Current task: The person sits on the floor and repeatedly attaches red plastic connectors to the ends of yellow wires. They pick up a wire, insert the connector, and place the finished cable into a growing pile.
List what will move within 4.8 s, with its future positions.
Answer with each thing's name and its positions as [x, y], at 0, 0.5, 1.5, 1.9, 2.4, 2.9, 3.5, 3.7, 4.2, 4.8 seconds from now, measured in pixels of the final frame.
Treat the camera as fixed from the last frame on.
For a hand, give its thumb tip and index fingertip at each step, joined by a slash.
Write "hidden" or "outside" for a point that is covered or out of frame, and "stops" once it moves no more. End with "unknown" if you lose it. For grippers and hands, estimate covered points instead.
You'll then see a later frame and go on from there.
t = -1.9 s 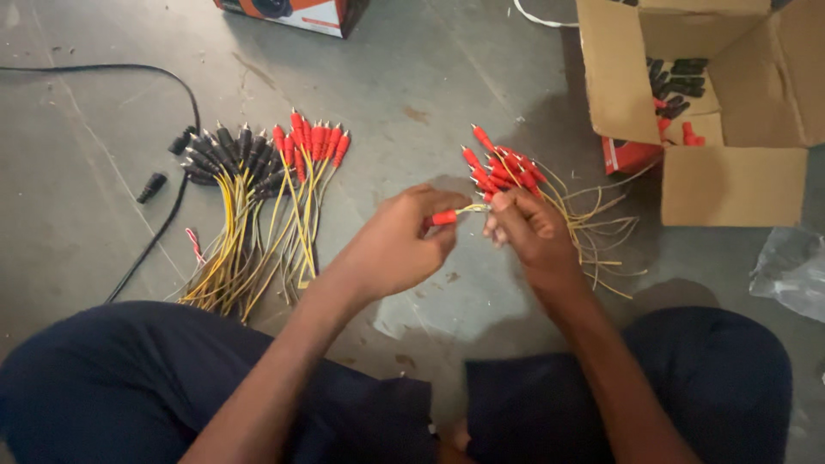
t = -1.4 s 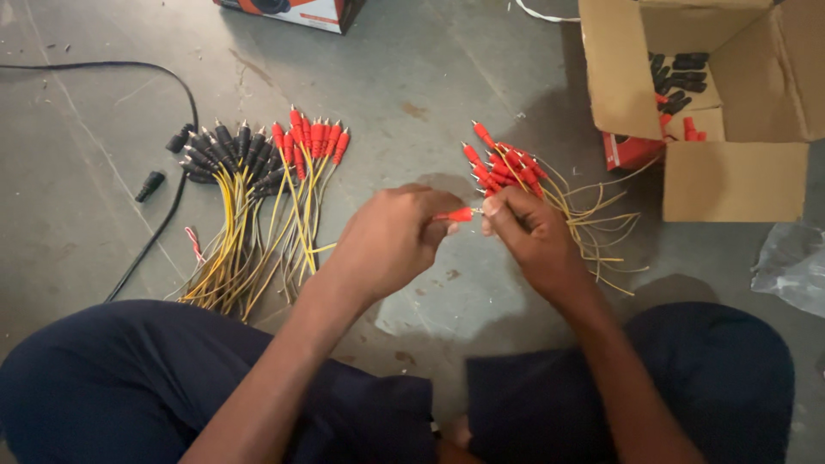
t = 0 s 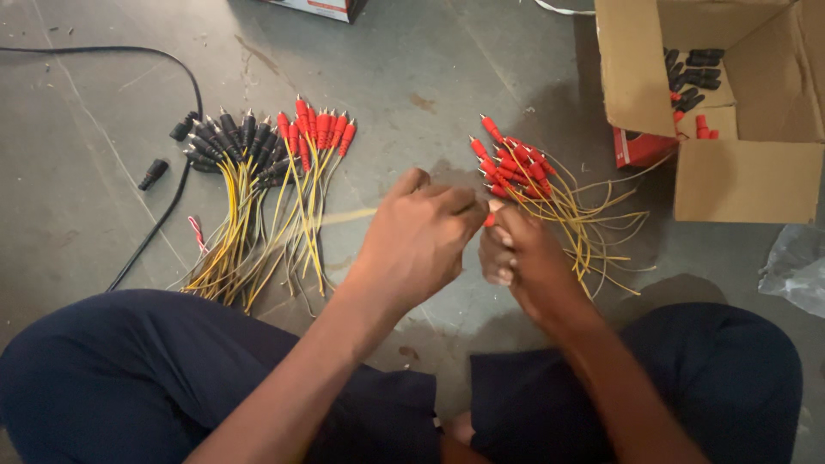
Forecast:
yellow wire with red connector: [487, 220] [476, 218] [487, 221] [531, 209] hidden hidden hidden hidden hidden hidden
yellow wire with red connector: hidden hidden hidden hidden hidden [296, 161] [428, 168] [444, 202] [460, 211] [472, 219]
left hand: [454, 237]/[475, 218] [455, 227]/[476, 208] [463, 241]/[472, 225] [478, 229]/[465, 189] [296, 184]/[297, 193] [305, 181]/[304, 188] [412, 203]/[405, 205] [407, 229]/[412, 225] [445, 221]/[442, 215] [463, 221]/[456, 224]
right hand: [498, 200]/[510, 238] [491, 206]/[490, 242] [494, 200]/[495, 231] [559, 167]/[543, 179] [508, 200]/[526, 162] [498, 214]/[500, 195] [515, 188]/[491, 179] [516, 189]/[490, 184] [485, 204]/[467, 219] [485, 212]/[487, 239]

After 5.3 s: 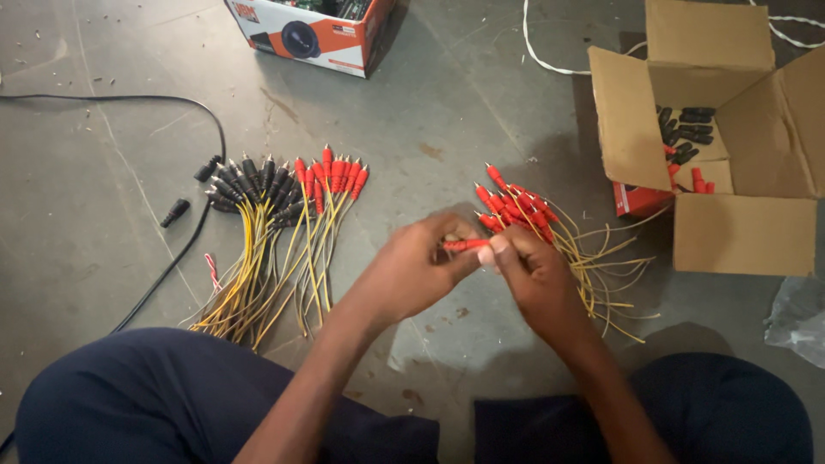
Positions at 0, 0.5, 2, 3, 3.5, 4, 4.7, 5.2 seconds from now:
yellow wire with red connector: [462, 245] [479, 250] [447, 247] [467, 257] [488, 263] [486, 261] [481, 254] [492, 259]
left hand: [484, 256]/[465, 251] [478, 233]/[455, 290] [467, 256]/[455, 254] [457, 271]/[494, 241] [464, 272]/[489, 252] [464, 272]/[484, 252] [458, 270]/[476, 253] [463, 273]/[483, 258]
right hand: [490, 244]/[494, 266] [496, 245]/[489, 259] [515, 235]/[512, 267] [508, 251]/[506, 275] [509, 242]/[518, 291] [507, 241]/[510, 283] [507, 240]/[501, 280] [506, 240]/[513, 281]

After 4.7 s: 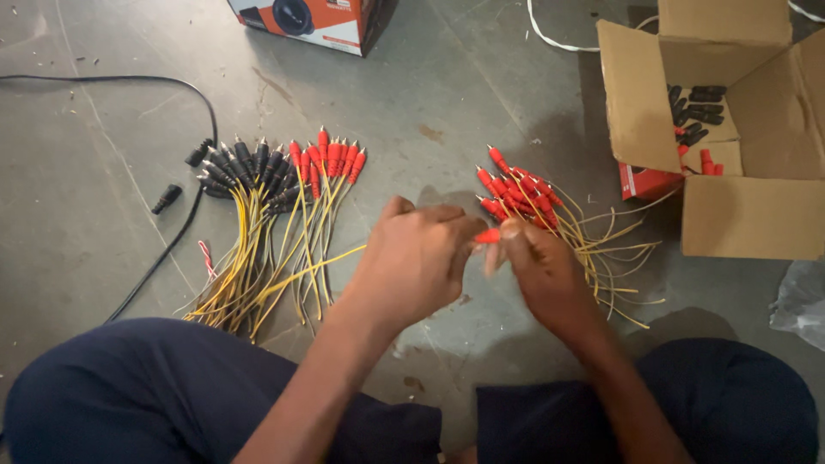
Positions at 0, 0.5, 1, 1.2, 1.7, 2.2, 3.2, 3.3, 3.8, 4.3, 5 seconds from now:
yellow wire with red connector: hidden hidden hidden hidden hidden hidden hidden hidden [406, 171] [463, 245] [468, 244]
left hand: [461, 254]/[480, 237] [466, 257]/[487, 241] [477, 255]/[480, 258] [468, 258]/[473, 248] [478, 264]/[478, 259] [486, 252]/[482, 234] [297, 190]/[290, 193] [295, 190]/[294, 194] [394, 187]/[382, 179] [439, 258]/[437, 245] [463, 258]/[474, 248]
right hand: [511, 223]/[505, 263] [511, 223]/[517, 265] [501, 235]/[511, 257] [501, 229]/[508, 263] [504, 232]/[507, 259] [521, 227]/[508, 243] [530, 221]/[534, 191] [527, 219]/[529, 200] [514, 213]/[500, 202] [495, 233]/[473, 231] [499, 229]/[485, 253]

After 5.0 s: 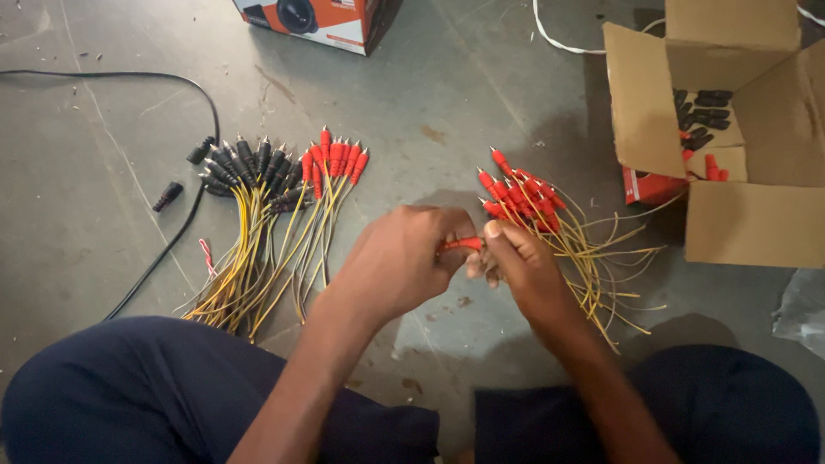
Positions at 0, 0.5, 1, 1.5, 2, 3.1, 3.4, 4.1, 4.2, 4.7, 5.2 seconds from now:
yellow wire with red connector: [460, 244] [479, 245] [481, 250] [477, 245] [478, 241] [441, 238] [442, 239] [467, 246] [469, 247] [466, 248] [463, 251]
left hand: [453, 256]/[464, 247] [473, 236]/[457, 262] [475, 239]/[458, 263] [474, 227]/[452, 263] [477, 236]/[460, 258] [462, 240]/[455, 244] [462, 243]/[452, 245] [462, 259]/[484, 233] [465, 254]/[479, 239] [478, 263]/[467, 257] [469, 266]/[460, 260]
right hand: [492, 229]/[479, 253] [499, 228]/[491, 256] [495, 228]/[491, 260] [494, 228]/[491, 260] [495, 228]/[486, 257] [499, 224]/[495, 253] [497, 227]/[491, 250] [491, 235]/[485, 258] [484, 237]/[478, 261] [493, 232]/[488, 266] [495, 239]/[491, 266]

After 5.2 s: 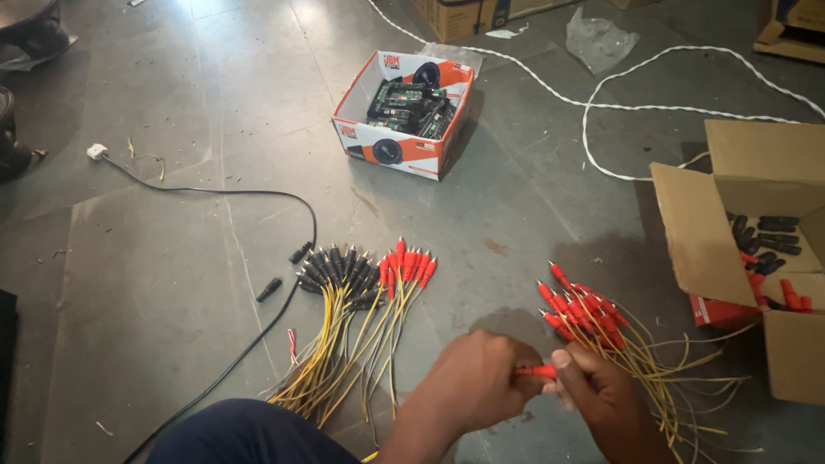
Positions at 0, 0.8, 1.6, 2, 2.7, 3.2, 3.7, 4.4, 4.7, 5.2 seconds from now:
yellow wire with red connector: [532, 371] [532, 368] [540, 370] [553, 363] [606, 406] hidden hidden hidden hidden hidden
yellow wire with red connector: hidden hidden hidden hidden hidden [398, 291] [473, 312] [537, 358] [524, 359] [550, 360]
left hand: [538, 388]/[528, 380] [530, 382]/[533, 373] [532, 380]/[532, 372] [529, 369]/[533, 362] [536, 371]/[505, 350] [400, 311]/[396, 315] [460, 325]/[463, 322] [527, 372]/[523, 361] [527, 366]/[523, 355] [540, 355]/[525, 378]
right hand: [565, 362]/[562, 389] [563, 367]/[561, 386] [561, 363]/[562, 385] [561, 351]/[576, 385] [660, 316]/[664, 319] [611, 340]/[619, 315] [585, 346]/[578, 329] [554, 345]/[535, 362] [551, 347]/[543, 378] [563, 345]/[549, 369]

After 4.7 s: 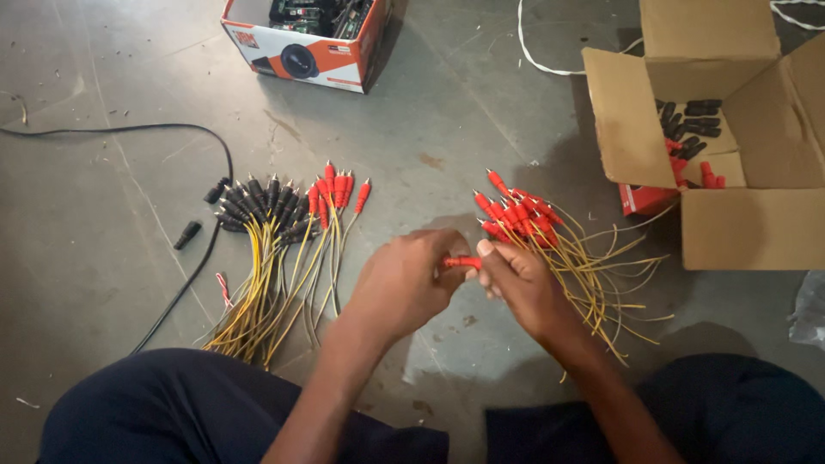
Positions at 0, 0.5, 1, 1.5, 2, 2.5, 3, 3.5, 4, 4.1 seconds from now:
yellow wire with red connector: [459, 262] [483, 259] [477, 256] [484, 256] [479, 259] [488, 262] [483, 264] [485, 263] [489, 257] [458, 266]
left hand: [461, 267]/[456, 257] [473, 254]/[460, 279] [469, 264]/[474, 251] [478, 263]/[471, 263] [469, 248]/[465, 285] [480, 252]/[469, 284] [478, 249]/[465, 286] [479, 248]/[468, 289] [481, 255]/[484, 262] [481, 262]/[480, 258]
right hand: [484, 246]/[479, 276] [495, 242]/[483, 267] [501, 237]/[493, 268] [502, 237]/[484, 255] [497, 242]/[486, 267] [505, 241]/[494, 268] [502, 243]/[497, 273] [508, 243]/[491, 263] [521, 236]/[504, 260] [521, 234]/[513, 266]

